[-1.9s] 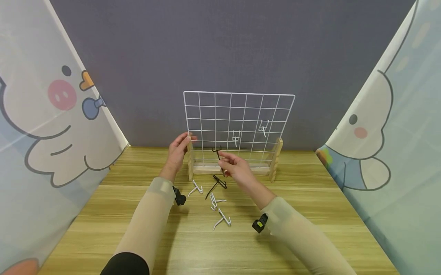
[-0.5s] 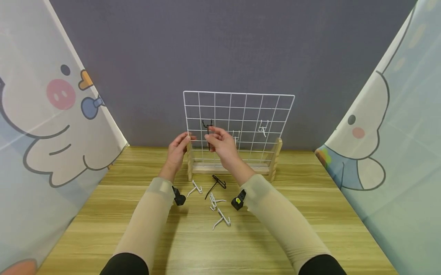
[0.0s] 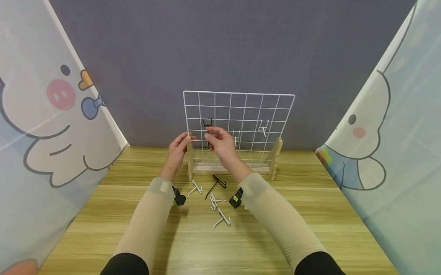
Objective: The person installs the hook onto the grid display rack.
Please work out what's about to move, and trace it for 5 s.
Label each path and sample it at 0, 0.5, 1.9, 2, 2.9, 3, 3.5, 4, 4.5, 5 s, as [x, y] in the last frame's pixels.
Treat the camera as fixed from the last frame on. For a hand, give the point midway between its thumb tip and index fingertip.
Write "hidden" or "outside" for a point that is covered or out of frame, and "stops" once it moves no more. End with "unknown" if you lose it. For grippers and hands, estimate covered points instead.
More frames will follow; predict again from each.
right hand: [204, 131] [203, 130] [205, 133] [206, 134] [222, 181] [225, 186] [229, 198] [224, 200] [219, 201] [217, 205]

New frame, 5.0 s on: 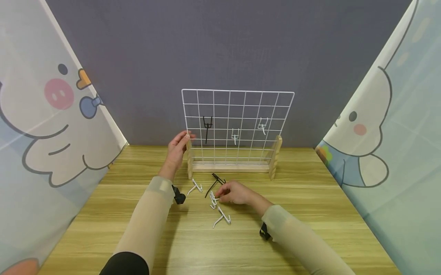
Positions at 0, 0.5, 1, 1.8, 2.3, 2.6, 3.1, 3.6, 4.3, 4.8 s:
short white metal hook: [214, 200] [216, 198] [219, 197] [221, 195] [228, 188] [236, 178] [250, 162] [256, 154] [256, 146] [258, 143]
right hand: [216, 203] [220, 203] [222, 203] [222, 202] [231, 197] [238, 186] [251, 170] [257, 160] [257, 151] [258, 148]

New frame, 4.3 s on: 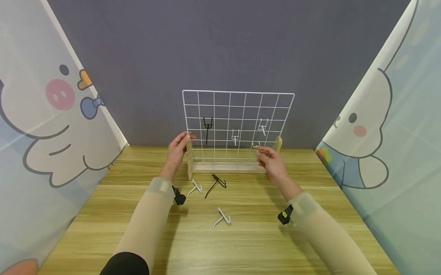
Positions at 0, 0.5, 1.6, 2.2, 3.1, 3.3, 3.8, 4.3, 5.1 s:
long black metal hook: [217, 183] [217, 183] [217, 183] [217, 183] [217, 183] [217, 183] [217, 183] [217, 181] [229, 183]
right hand: [257, 152] [258, 149] [260, 150] [263, 155] [241, 178] [235, 181] [225, 183] [223, 185] [236, 182]

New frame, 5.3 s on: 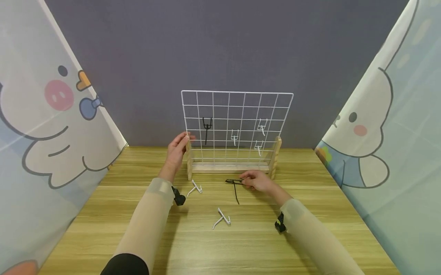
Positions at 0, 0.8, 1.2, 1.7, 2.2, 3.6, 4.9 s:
long black metal hook: [234, 185] [240, 190] [240, 190] [240, 190] [241, 189] [241, 188] [246, 181]
right hand: [241, 182] [249, 191] [244, 195] [243, 196] [244, 196] [243, 193] [246, 186]

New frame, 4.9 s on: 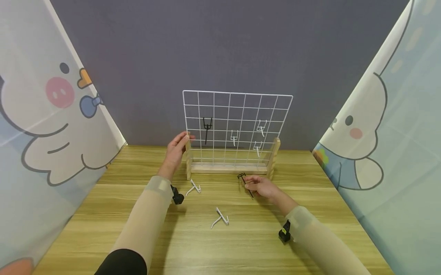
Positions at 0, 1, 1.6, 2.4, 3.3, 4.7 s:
long black metal hook: [244, 181] [242, 176] [242, 162] [242, 143] [238, 124] [235, 119]
right hand: [244, 186] [242, 181] [241, 166] [241, 146] [236, 126] [233, 119]

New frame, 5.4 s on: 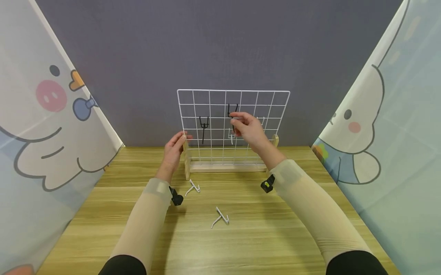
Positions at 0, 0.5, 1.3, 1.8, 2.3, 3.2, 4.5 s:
right hand: [230, 116] [236, 121] [246, 172] [243, 189] [240, 196] [240, 196] [237, 199]

